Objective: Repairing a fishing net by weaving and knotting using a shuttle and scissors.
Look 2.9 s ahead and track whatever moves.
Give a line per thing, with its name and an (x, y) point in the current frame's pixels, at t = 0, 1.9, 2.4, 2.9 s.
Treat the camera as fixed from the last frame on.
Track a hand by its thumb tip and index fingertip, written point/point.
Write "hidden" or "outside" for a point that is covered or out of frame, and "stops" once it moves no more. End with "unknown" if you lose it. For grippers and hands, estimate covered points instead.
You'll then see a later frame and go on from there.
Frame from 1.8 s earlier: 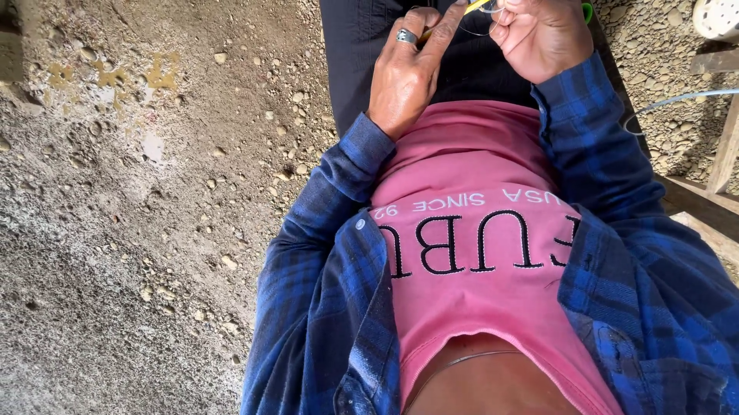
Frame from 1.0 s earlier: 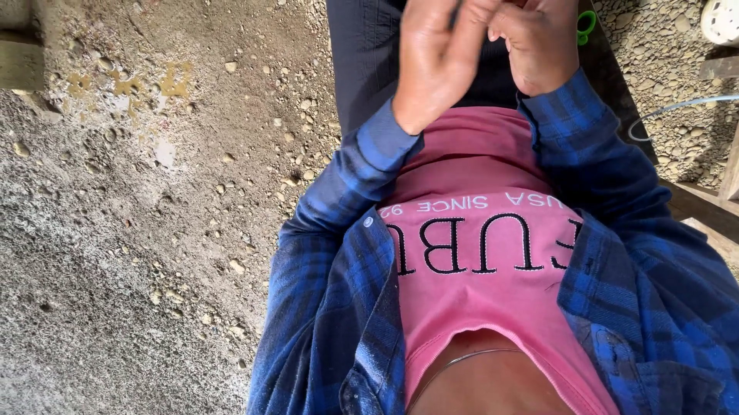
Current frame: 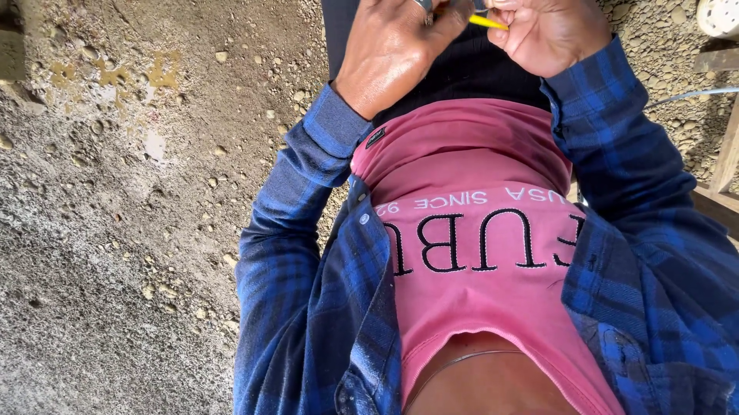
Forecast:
yellow netting shuttle: (480, 21) (543, 97) hidden hidden
left hand: (457, 12)/outside (522, 104)/(546, 71) (433, 28)/outside (424, 29)/outside

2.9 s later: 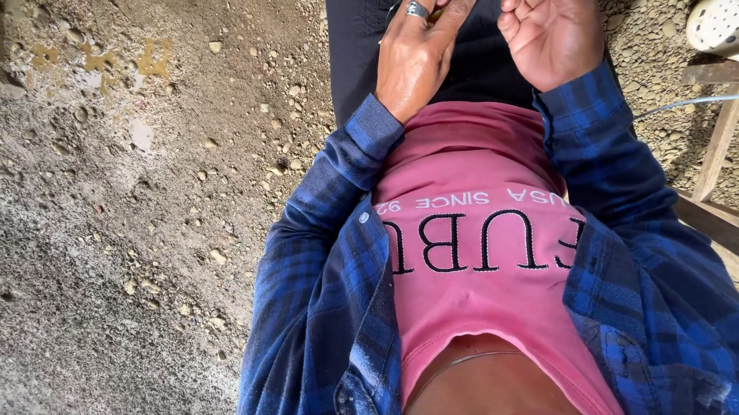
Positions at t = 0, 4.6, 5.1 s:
yellow netting shuttle: hidden (529, 79) (481, 9)
left hand: (432, 27)/outside (535, 66)/(539, 54) (484, 20)/(462, 35)

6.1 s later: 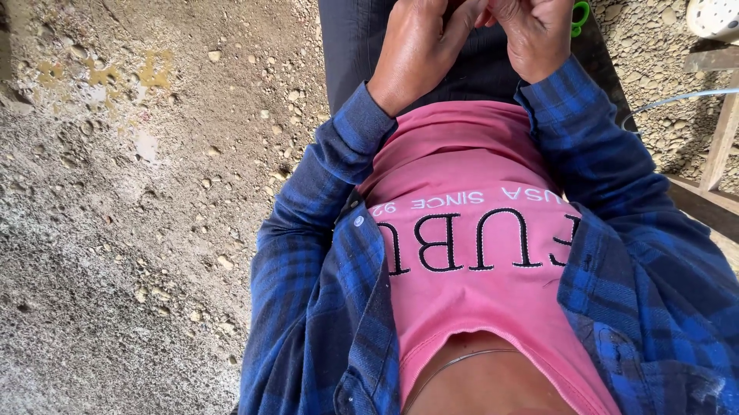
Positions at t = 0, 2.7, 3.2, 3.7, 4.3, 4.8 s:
yellow netting shuttle: hidden (139, 150) (126, 168) (117, 171) (135, 201) (117, 139)
fishing net with weighted rope: hidden hidden hidden (463, 11) (464, 11) outside
left hand: (474, 2)/(468, 14) (152, 145)/(154, 139) (98, 176)/(91, 167) (70, 178)/(74, 171) (131, 205)/(88, 204) (85, 151)/(78, 145)

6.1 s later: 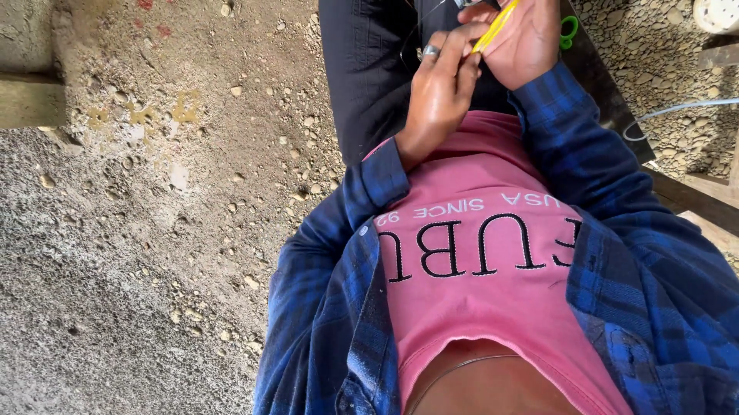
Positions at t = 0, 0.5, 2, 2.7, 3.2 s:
yellow netting shuttle: (497, 25) outside outside (582, 8) (561, 19)
green-handled scissors: (567, 32) hidden (475, 63) outside outside
fishing net with weighted rope: (465, 3) hidden outside hidden hidden
left hand: (471, 61)/(486, 31) (526, 71)/(524, 77) (457, 62)/(466, 56) outside outside

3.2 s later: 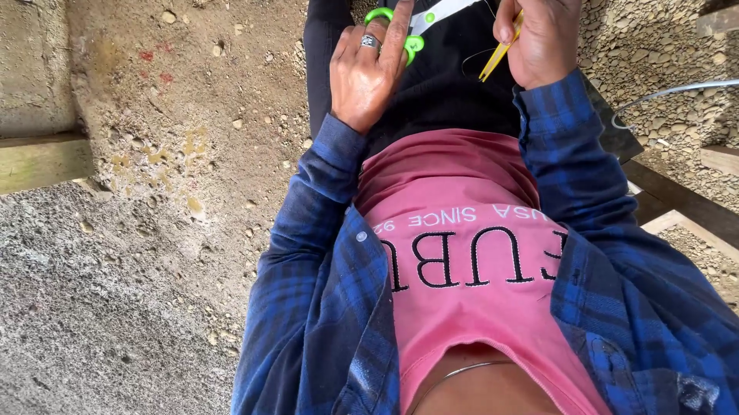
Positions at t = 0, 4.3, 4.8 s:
green-handled scissors: (423, 21) (534, 93) (534, 93)
left hand: (397, 31)/(406, 2) (207, 87)/(211, 74) (216, 99)/(217, 87)

